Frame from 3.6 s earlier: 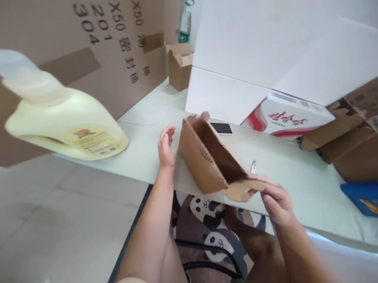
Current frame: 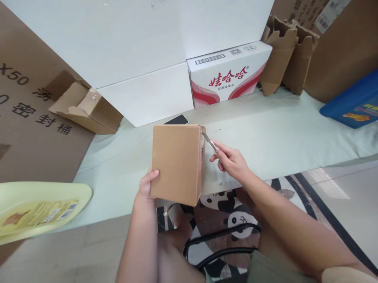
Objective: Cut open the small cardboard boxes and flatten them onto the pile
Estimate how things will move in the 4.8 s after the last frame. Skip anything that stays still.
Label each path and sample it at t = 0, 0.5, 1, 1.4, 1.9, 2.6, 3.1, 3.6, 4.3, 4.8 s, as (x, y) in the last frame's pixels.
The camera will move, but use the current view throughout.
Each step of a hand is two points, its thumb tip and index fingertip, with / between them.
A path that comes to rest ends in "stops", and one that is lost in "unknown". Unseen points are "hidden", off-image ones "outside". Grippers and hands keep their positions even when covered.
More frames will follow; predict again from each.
small brown cardboard box: (177, 164) (175, 159) (177, 154) (181, 149) (177, 146) (180, 148) (180, 160) (182, 169) (177, 154) outside
white utility knife: (213, 146) (205, 154) (219, 159) stops
right hand: (216, 151)/(208, 142) (210, 159)/(201, 150) (210, 165)/(204, 151) (206, 177)/(196, 158) (203, 169)/(203, 149) (206, 164)/(213, 141) (218, 154)/(214, 147) (226, 147)/(224, 141) (222, 160)/(219, 158) outside

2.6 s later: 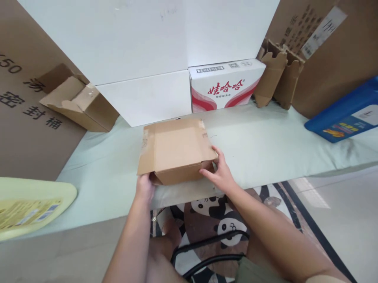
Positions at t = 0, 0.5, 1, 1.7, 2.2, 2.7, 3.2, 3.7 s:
small brown cardboard box: (177, 151) (177, 162) (178, 172) (175, 156) outside (284, 86) (284, 86) hidden
small brown cardboard box: (84, 106) (84, 106) (84, 106) (84, 106) (84, 106) (84, 106) (84, 106) (84, 114)
left hand: (152, 165)/(150, 159) (155, 171)/(150, 168) unknown
right hand: (201, 168)/(209, 146) (214, 159)/(210, 152) (221, 153)/(220, 147) (217, 165)/(214, 162) outside (275, 110)/(276, 107) (139, 149)/(135, 144) (75, 128)/(74, 124)

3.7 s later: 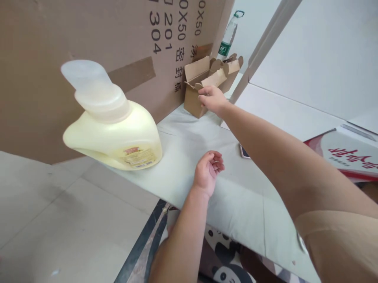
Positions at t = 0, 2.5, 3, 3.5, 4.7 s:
small brown cardboard box: (200, 88) hidden hidden (275, 232) (308, 218)
right hand: (199, 99)/(196, 94) outside unknown

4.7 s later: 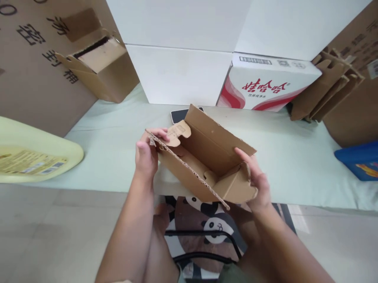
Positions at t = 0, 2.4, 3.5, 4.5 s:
small brown cardboard box: (202, 160) (177, 150) (186, 164) (191, 164)
left hand: (138, 140)/(164, 139) (146, 143)/(165, 144) (159, 150)/(172, 150) (166, 154)/(177, 153)
right hand: (255, 172)/(233, 150) (241, 154)/(231, 148) (245, 160)/(238, 138) (241, 160)/(237, 140)

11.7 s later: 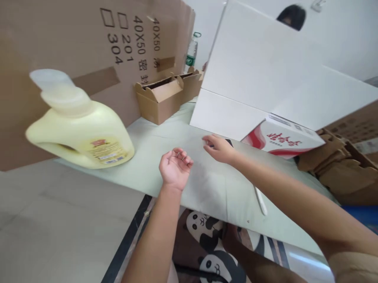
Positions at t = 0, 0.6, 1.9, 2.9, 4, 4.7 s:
small brown cardboard box: (159, 100) (162, 109) (236, 179) (221, 156) (205, 142) (204, 147)
white utility knife: (261, 201) (261, 201) (261, 201) (261, 201) (263, 184) (258, 188)
left hand: (171, 151)/(178, 152) (150, 152)/(156, 154) (233, 158)/(229, 152) (219, 166)/(215, 165) (211, 155)/(213, 156) (209, 158)/(210, 155)
right hand: (205, 147)/(201, 142) (156, 125)/(149, 119) (264, 193)/(268, 185) (266, 209)/(273, 180) (264, 193)/(259, 190) (266, 197)/(252, 196)

